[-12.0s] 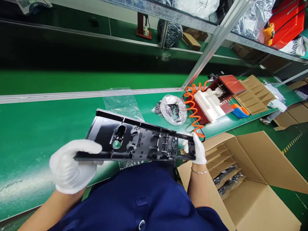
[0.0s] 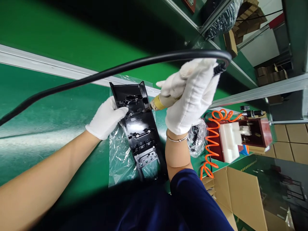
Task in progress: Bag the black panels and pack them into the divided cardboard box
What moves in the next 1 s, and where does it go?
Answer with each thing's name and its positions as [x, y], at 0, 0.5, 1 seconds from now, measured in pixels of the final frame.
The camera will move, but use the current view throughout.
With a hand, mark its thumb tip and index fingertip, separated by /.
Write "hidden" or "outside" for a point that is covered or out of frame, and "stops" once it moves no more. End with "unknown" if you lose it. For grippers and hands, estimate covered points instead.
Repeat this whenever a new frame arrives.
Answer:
corded soldering iron with pale yellow handle: [165, 100] [158, 99] [157, 99]
right hand: [204, 61]/[186, 74] [206, 60]/[183, 76] [200, 64]/[184, 85]

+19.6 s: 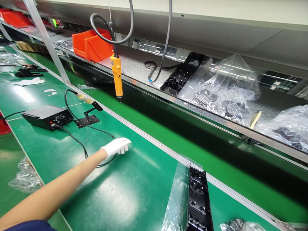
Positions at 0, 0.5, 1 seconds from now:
long black plastic panel: [199, 205] [199, 205] [228, 216]
left hand: [133, 140]/[129, 145] [176, 185]/[175, 182] [185, 153]/[185, 147]

